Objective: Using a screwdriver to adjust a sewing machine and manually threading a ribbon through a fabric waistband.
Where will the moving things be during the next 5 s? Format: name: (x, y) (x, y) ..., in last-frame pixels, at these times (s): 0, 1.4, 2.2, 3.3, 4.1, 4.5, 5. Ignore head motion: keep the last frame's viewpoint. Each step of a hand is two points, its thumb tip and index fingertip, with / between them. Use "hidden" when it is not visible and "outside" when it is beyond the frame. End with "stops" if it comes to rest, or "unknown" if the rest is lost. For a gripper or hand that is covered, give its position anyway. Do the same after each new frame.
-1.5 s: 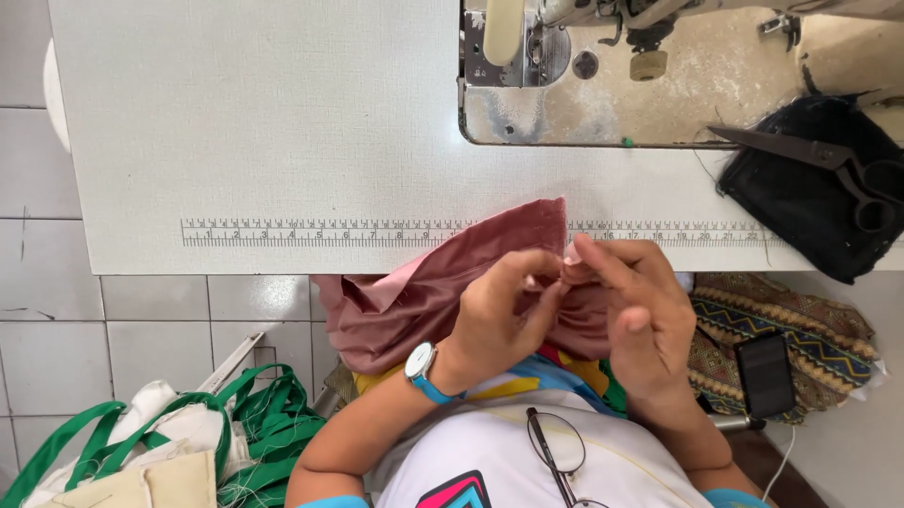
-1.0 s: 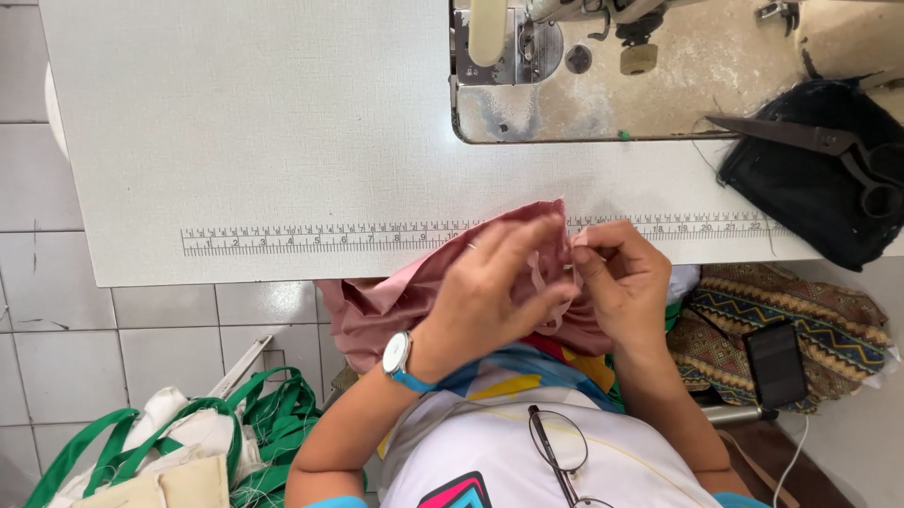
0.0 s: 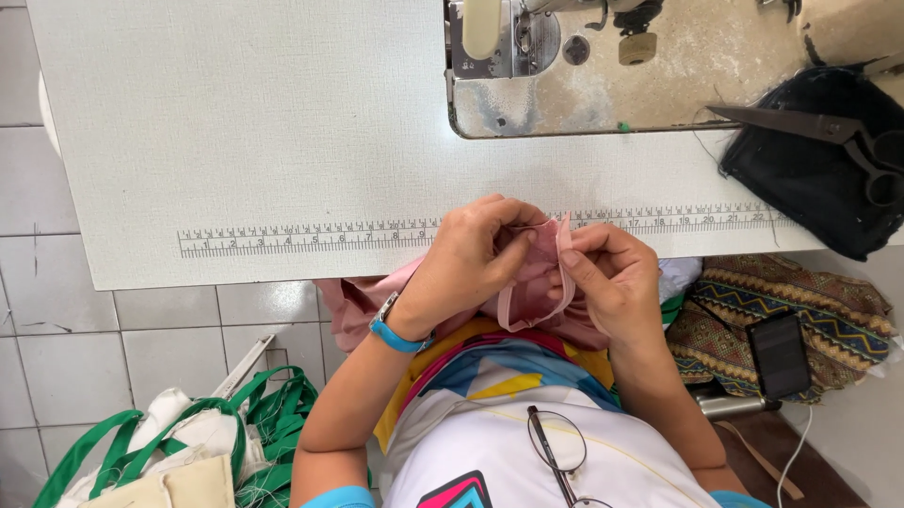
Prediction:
pink satin garment: (520, 296) (468, 296) (472, 280) (469, 252) stops
thin pink ribbon strap: (566, 289) (551, 282) (552, 234) (558, 233) stops
left hand: (531, 234)/(540, 225) (530, 211)/(533, 218) (531, 144)/(534, 145) (531, 171)/(531, 155) (519, 155)/(523, 160) (518, 157)/(525, 162) (528, 164)/(526, 158)
right hand: (560, 258)/(568, 258) (543, 246)/(560, 237) (553, 186)/(576, 160) (552, 184)/(553, 185) (556, 162)/(550, 163) (559, 173)/(550, 174) (561, 165)/(556, 170)

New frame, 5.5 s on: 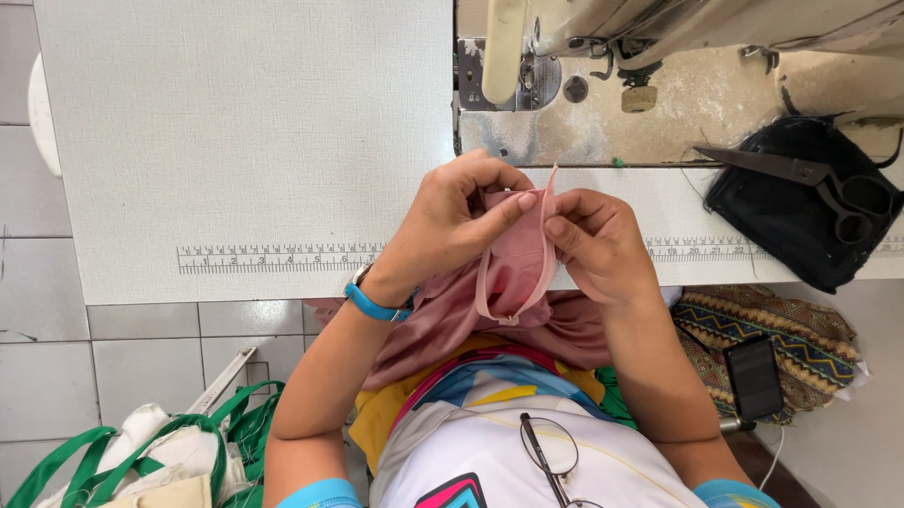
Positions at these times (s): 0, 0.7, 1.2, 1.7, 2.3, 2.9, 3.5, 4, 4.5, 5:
pink satin garment: (494, 299) (494, 300) (495, 302) (501, 302) (505, 300) (513, 302) (518, 303) (528, 305) (527, 307) (512, 304)
left hand: (531, 195)/(532, 194) (531, 193)/(536, 195) (531, 194)/(528, 193) (533, 206)/(547, 180) (537, 214)/(545, 187) (545, 219)/(558, 199) (551, 223)/(564, 207) (551, 228)/(561, 210) (551, 225)/(558, 219) (542, 214)/(539, 214)
right hand: (540, 217)/(541, 218) (557, 206)/(551, 217) (540, 215)/(544, 218) (543, 215)/(541, 209) (543, 218)/(543, 203) (554, 225)/(548, 215) (559, 229)/(554, 223) (562, 233)/(556, 226) (564, 233)/(567, 223) (555, 224)/(553, 211)

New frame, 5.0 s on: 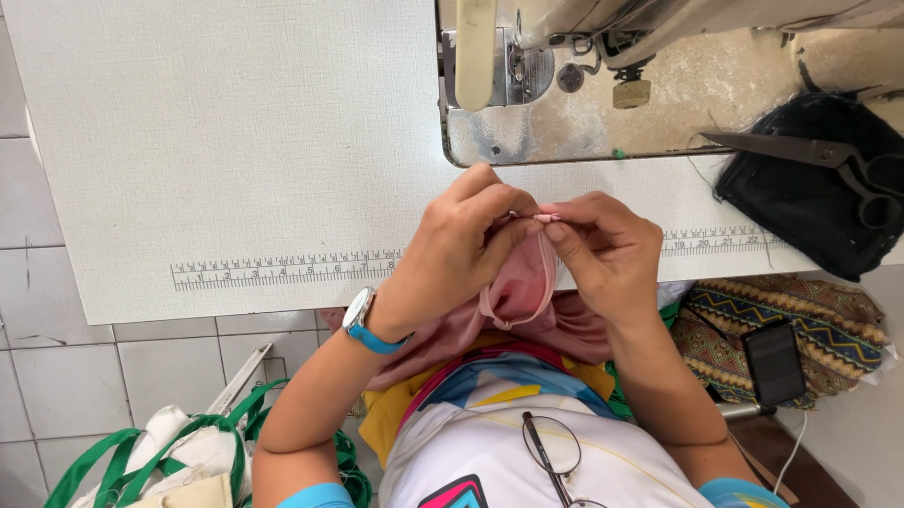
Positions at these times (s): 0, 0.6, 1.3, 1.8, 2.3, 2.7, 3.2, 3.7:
pink satin garment: (506, 310) (502, 303) (500, 302) (498, 303) (499, 302) (501, 303) (506, 304) (523, 317)
thin pink ribbon strap: (549, 277) (555, 261) (564, 260) (557, 261) (556, 261) (558, 261) (565, 263) (566, 283)
left hand: (533, 217)/(530, 217) (538, 214)/(530, 207) (526, 222)/(524, 210) (533, 203)/(540, 189) (532, 204)/(532, 205) (535, 208)/(541, 207) (542, 223)/(551, 201) (528, 263)/(520, 256)
right hand: (549, 224)/(547, 210) (554, 207)/(556, 207) (557, 205)/(560, 202) (547, 206)/(551, 200) (548, 206)/(554, 205) (549, 210)/(559, 208) (559, 226)/(570, 201) (564, 239)/(558, 228)

